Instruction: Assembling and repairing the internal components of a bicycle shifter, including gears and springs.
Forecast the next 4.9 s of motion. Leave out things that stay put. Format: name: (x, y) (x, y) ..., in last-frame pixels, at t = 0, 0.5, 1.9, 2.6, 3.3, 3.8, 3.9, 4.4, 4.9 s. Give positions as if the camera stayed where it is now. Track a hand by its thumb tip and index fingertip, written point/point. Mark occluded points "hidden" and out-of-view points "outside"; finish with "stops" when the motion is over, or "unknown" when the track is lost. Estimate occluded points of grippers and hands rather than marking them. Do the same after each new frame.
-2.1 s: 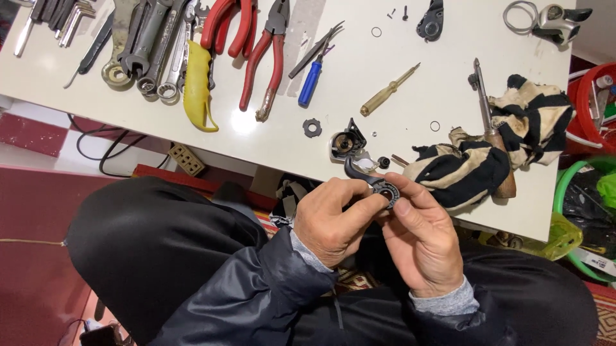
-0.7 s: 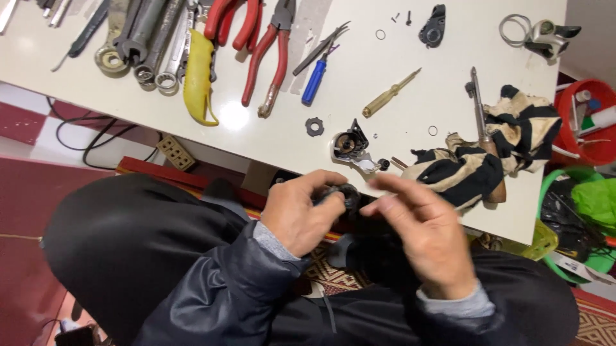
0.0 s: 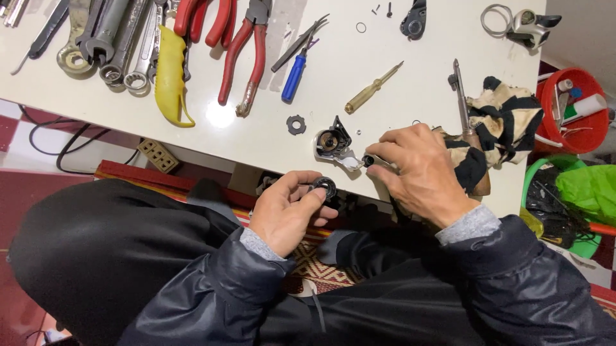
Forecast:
black shifter lever with round hub: (323, 190) (327, 194) (330, 193) (330, 196) (333, 194) (337, 194) stops
small black bushing: (369, 161) (381, 151) (364, 178) (336, 192) (341, 190) stops
left hand: (320, 192)/(319, 180) (324, 196)/(324, 182) (319, 196)/(325, 178) (327, 197)/(334, 178) (330, 197)/(337, 177) (329, 195)/(337, 176) (328, 195)/(338, 176) (333, 197)/(341, 177) (334, 196)/(343, 177)
right hand: (368, 165)/(367, 153) (383, 155)/(379, 143) (375, 174)/(365, 166) (347, 188)/(338, 185) (345, 186)/(346, 182) (358, 187)/(350, 175) (359, 190)/(351, 172) (353, 193)/(354, 173) (353, 191)/(357, 175)

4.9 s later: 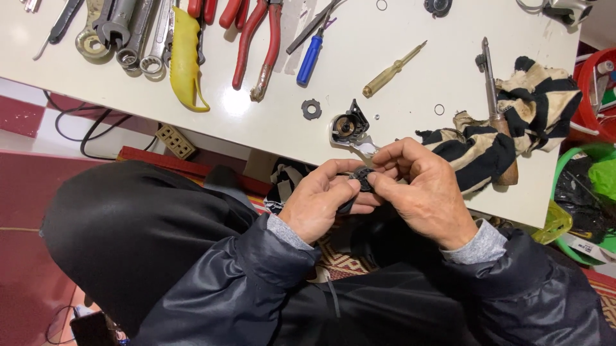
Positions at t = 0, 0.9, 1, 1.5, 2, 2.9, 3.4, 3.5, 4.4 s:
black shifter lever with round hub: (359, 183) (352, 181) (352, 181) (351, 182) (354, 180) (354, 187) (354, 194) (354, 194) (357, 188)
left hand: (353, 183)/(362, 164) (351, 185)/(356, 171) (351, 185)/(355, 173) (352, 186)/(357, 174) (349, 173)/(355, 173) (349, 175)/(357, 179) (355, 176)/(362, 173) stops
right hand: (373, 178)/(377, 162) (368, 184)/(367, 164) (368, 185)/(367, 162) (365, 184)/(366, 166) (367, 180)/(366, 166) (361, 184)/(364, 174) (367, 185)/(368, 179) (368, 185)/(369, 179) (381, 181)/(380, 174)

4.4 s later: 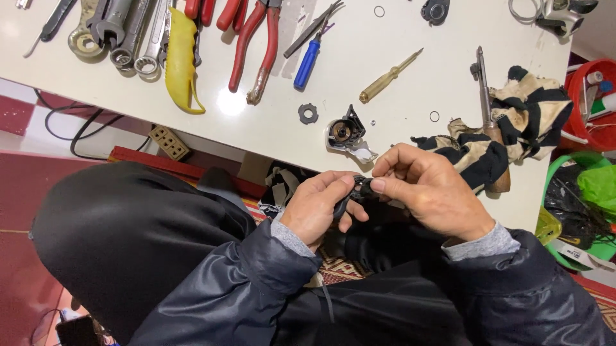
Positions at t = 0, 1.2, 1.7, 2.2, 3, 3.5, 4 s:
small black bushing: (369, 186) (399, 131) stops
thin metal ring: (434, 116) (434, 116) (442, 119) (441, 120) (378, 161) (351, 177) (352, 177)
left hand: (347, 178)/(360, 176) (356, 191)/(363, 178) (359, 182)/(359, 177) (354, 177)/(358, 175) (341, 178)/(355, 171) (341, 181)/(354, 171) (349, 188)/(352, 171)
right hand: (378, 187)/(377, 179) (453, 119)/(452, 108) (445, 130)/(448, 114) (444, 127)/(445, 118) (392, 165)/(381, 157) (365, 183)/(359, 176) (371, 177)/(360, 167)

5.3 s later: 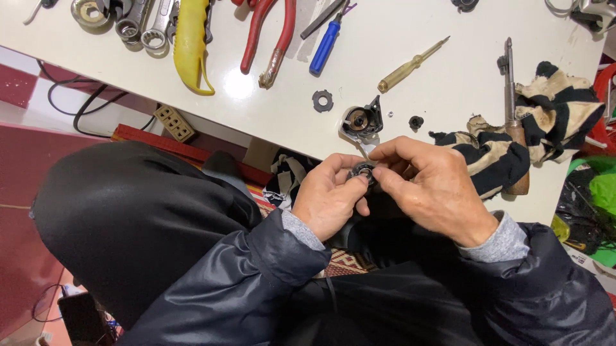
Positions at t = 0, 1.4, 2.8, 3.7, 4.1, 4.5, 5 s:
black shifter lever with round hub: (362, 176) (370, 187) (364, 186) (362, 180) (362, 179) stops
small black bushing: (416, 122) (412, 126) (372, 177) (367, 177) (366, 176) (364, 175) (361, 172)
right hand: (382, 174)/(374, 160) (413, 130)/(416, 117) (379, 181)/(383, 174) (383, 178)/(371, 167) (378, 184)/(369, 169) (376, 184)/(374, 169) (374, 179)/(377, 168)

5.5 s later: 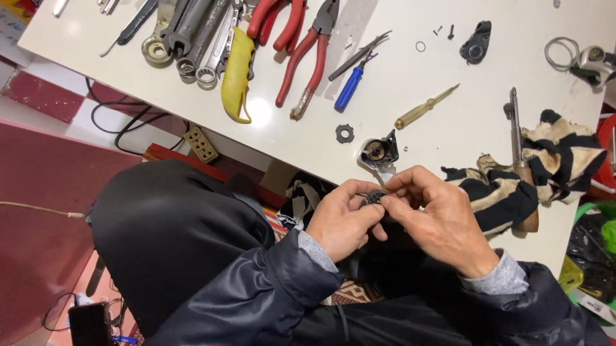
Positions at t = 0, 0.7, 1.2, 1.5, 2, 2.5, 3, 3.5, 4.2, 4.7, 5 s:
black shifter lever with round hub: (372, 200) (367, 197) (358, 190) (355, 187) (351, 185) (355, 187) (357, 190) (356, 190) (358, 195) stops
small black bushing: (375, 197) (372, 190) (361, 183) (358, 180) (354, 177) (359, 179) (360, 179) (359, 178) hidden hidden hidden
dark toothed ratchet washer: (345, 134) (345, 134) (355, 132) (357, 130) (353, 129) (375, 164) (371, 178) (371, 182) (365, 186) stops
left hand: (377, 210)/(380, 193) (353, 190)/(371, 179) (345, 183)/(358, 171) (341, 179)/(352, 167) (334, 175)/(347, 166) (339, 176)/(353, 166) (341, 178)/(355, 166) (341, 177)/(354, 166) (345, 180)/(357, 170) stops
right hand: (389, 204)/(389, 192) (370, 144)/(373, 125) (346, 139)/(366, 125) (352, 136)/(365, 124) (353, 136)/(356, 123) (381, 169)/(379, 148) (379, 184)/(379, 160) (382, 189)/(378, 164) (377, 189)/(377, 166) (375, 186)/(377, 167) (375, 185)/(378, 166)

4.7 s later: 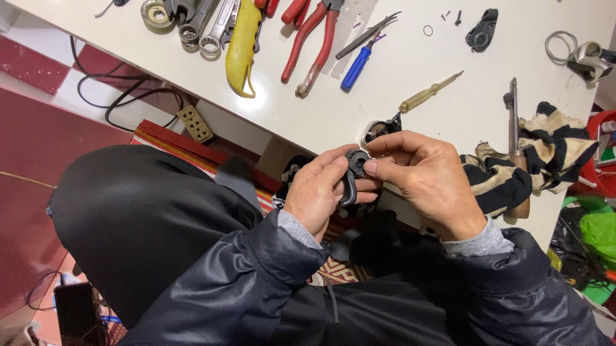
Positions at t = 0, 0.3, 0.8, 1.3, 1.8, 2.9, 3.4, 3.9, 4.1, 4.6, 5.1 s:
dark toothed ratchet washer: (360, 164) (361, 163) (363, 165) (382, 155) (393, 152) (385, 158) (370, 163) (366, 165) stops
left hand: (339, 158)/(354, 148) (338, 162)/(354, 147) (339, 164)/(358, 144) (341, 168)/(360, 149) (342, 165)/(360, 149) (342, 165)/(358, 152) (343, 165)/(359, 153) (343, 167)/(359, 155) (343, 167)/(359, 154) (345, 166)/(362, 154) (357, 172)/(364, 154)
right hand: (370, 165)/(373, 146) (370, 164)/(374, 145) (371, 166)/(376, 145) (390, 162)/(387, 134) (401, 160)/(390, 137) (400, 158)/(397, 149) (386, 163)/(383, 155) (380, 168)/(378, 162) stops

